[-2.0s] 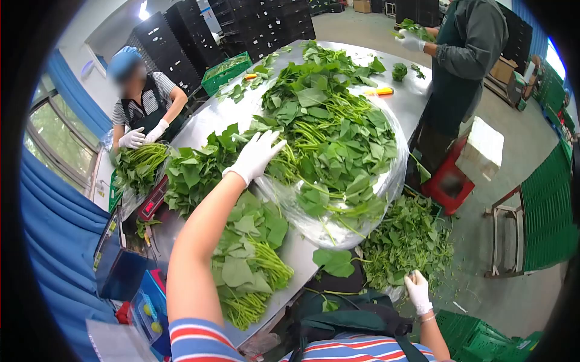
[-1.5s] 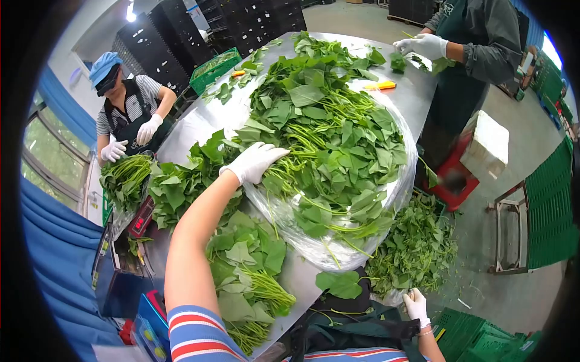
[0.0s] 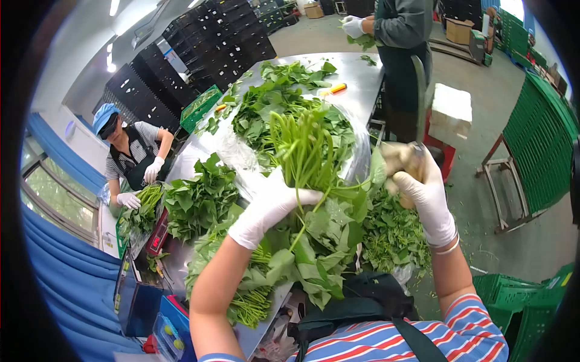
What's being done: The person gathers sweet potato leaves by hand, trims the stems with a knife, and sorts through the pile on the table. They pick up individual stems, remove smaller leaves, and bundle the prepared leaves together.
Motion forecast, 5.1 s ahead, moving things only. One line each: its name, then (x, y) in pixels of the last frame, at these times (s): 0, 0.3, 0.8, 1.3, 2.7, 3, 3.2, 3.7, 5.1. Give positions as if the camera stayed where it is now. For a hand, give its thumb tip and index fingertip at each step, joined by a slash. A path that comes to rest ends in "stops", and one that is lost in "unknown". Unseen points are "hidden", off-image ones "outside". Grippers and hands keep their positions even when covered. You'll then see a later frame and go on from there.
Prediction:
knife with wooden handle: (420, 122) (368, 156) (356, 203) (356, 214) (388, 237) (384, 227) (394, 215) (397, 213) (377, 241)
large bunch of sweet potato leaves: (310, 204) (337, 257) (343, 282) (340, 282) (350, 274) (360, 280) (343, 280) (198, 249) (163, 272)
left hand: (322, 198)/(315, 164) (347, 257)/(339, 224) (356, 276)/(345, 251) (360, 273)/(350, 233) (370, 249)/(369, 242) (381, 253)/(379, 244) (356, 250)/(350, 237) (141, 245)/(147, 229) (184, 303)/(185, 305)
right hand: (392, 177)/(398, 150) (340, 228)/(354, 170) (339, 235)/(340, 216) (333, 242)/(340, 217) (395, 248)/(402, 238) (388, 235)/(392, 231) (403, 230)/(409, 229) (402, 233)/(408, 236) (388, 254)/(394, 256)

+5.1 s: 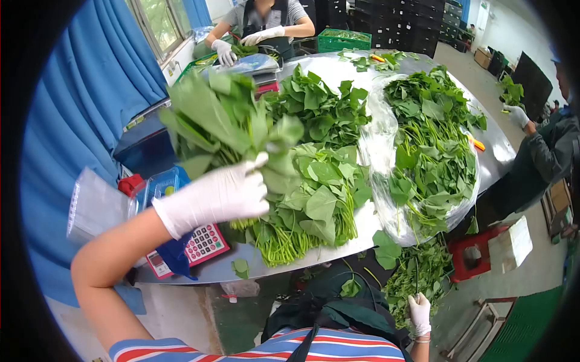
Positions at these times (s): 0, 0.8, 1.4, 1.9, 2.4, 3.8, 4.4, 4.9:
knife with wooden handle: (417, 282) (414, 285) (426, 280) (410, 253) (229, 286) (217, 257) stops
large bunch of sweet potato leaves: (231, 140) (279, 191) (276, 199) (276, 199) (276, 199) hidden hidden hidden
small bundle of sweet potato sprigs: hidden hidden hidden hidden hidden (300, 159) (260, 161) (259, 177)
left hand: (247, 200)/(248, 204) (291, 222)/(313, 225) (306, 211)/(314, 174) (252, 193)/(259, 159) (130, 329)/(128, 312) (288, 217)/(289, 212) (266, 203)/(277, 197) (279, 213)/(286, 207)
right hand: (410, 298)/(413, 303) (406, 301)/(410, 308) (417, 294)/(419, 298) (397, 268)/(400, 267) (246, 297)/(241, 285) (341, 207)/(336, 223) (289, 230)/(288, 239) (304, 224)/(305, 205)

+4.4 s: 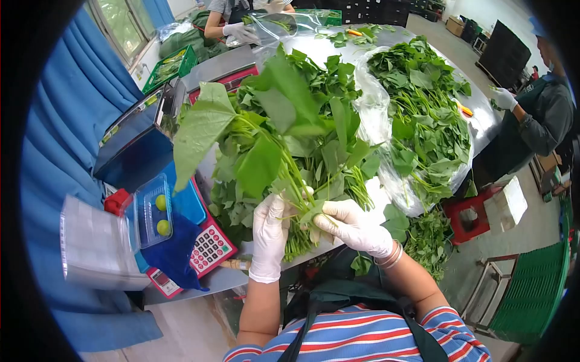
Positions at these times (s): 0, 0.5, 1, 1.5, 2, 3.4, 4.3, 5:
small bundle of sweet potato sprigs: (267, 149) (268, 167) (263, 155) (288, 147) (267, 148) (311, 149) (302, 157) (298, 145)
left hand: (282, 195)/(291, 187) (298, 204)/(303, 196) (292, 194)/(293, 186) (310, 200)/(304, 192) (297, 202)/(290, 190) (328, 215)/(320, 202) (326, 216)/(321, 203) (321, 209)/(312, 196)
right hand: (315, 221)/(312, 231) (329, 211)/(323, 191) (352, 233)/(348, 224) (341, 212)/(340, 192) (357, 224)/(347, 213) (339, 209)/(337, 188) (348, 204)/(340, 202) (471, 187)/(461, 184)

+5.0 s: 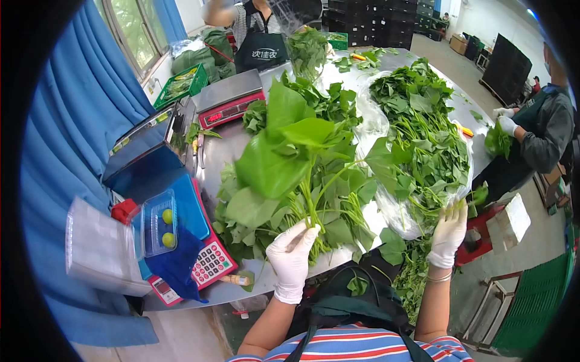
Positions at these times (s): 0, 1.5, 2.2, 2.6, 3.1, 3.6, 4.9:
small bundle of sweet potato sprigs: (295, 172) (308, 174) (345, 190) (348, 190) (307, 180) (243, 211) (244, 214)
left hand: (315, 231)/(307, 219) (320, 223)/(327, 222) (343, 244)/(349, 243) (345, 237)/(351, 233) (310, 222)/(315, 217) (275, 233)/(283, 223) (310, 226)/(309, 220)
right hand: (465, 209)/(455, 206) (375, 254)/(367, 249) (359, 231)/(356, 218) (354, 226)/(353, 222) (391, 237)/(389, 228) (331, 230)/(332, 226) (338, 242)/(329, 241)

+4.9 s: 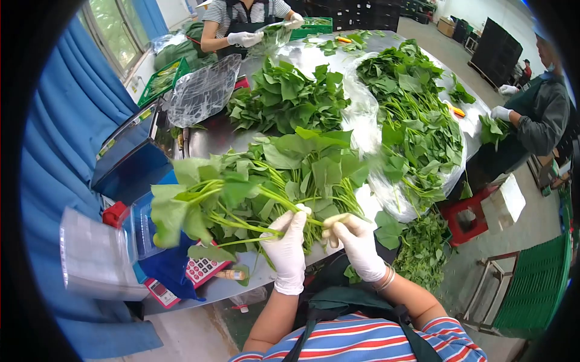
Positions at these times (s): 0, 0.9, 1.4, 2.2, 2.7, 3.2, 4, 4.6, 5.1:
small bundle of sweet potato sprigs: (231, 206) (266, 190) (268, 185) (281, 177) (266, 194) (262, 200) (253, 227) (238, 252) (224, 251)
left hand: (302, 214)/(300, 208) (324, 226)/(323, 221) (315, 218)/(317, 211) (336, 218)/(337, 211) (302, 216)/(318, 206) (324, 221)/(329, 194) (312, 236)/(319, 246) (255, 246)/(274, 254) (252, 244)/(268, 246)
right hand: (332, 230)/(323, 229) (326, 223)/(325, 214) (328, 254)/(327, 249) (343, 215)/(336, 203) (361, 207)/(348, 203) (331, 229)/(325, 219) (319, 259)/(314, 260) (312, 251)/(320, 246) (335, 209)/(339, 199)

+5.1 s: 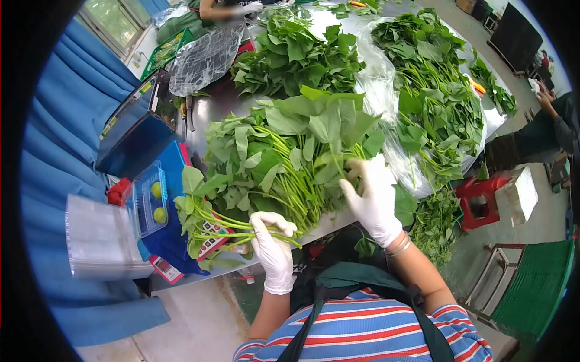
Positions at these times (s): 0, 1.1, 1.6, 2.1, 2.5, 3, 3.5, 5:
small bundle of sweet potato sprigs: (222, 228) (240, 204) (232, 214) (260, 171) (267, 167) (235, 174) (295, 173) (271, 167)
left hand: (252, 219)/(270, 221) (273, 195)/(292, 199) (273, 197)/(288, 187) (316, 204)/(307, 192) (303, 201)/(300, 195) (281, 203)/(280, 190) (339, 208)/(335, 199) (316, 200)/(319, 194)
right hand: (345, 182)/(350, 171) (330, 160)/(332, 150) (373, 137)/(368, 129) (326, 188)/(329, 181) (336, 188)/(336, 184) (339, 196)/(334, 176) (355, 204)/(365, 187) (351, 192)/(356, 179)

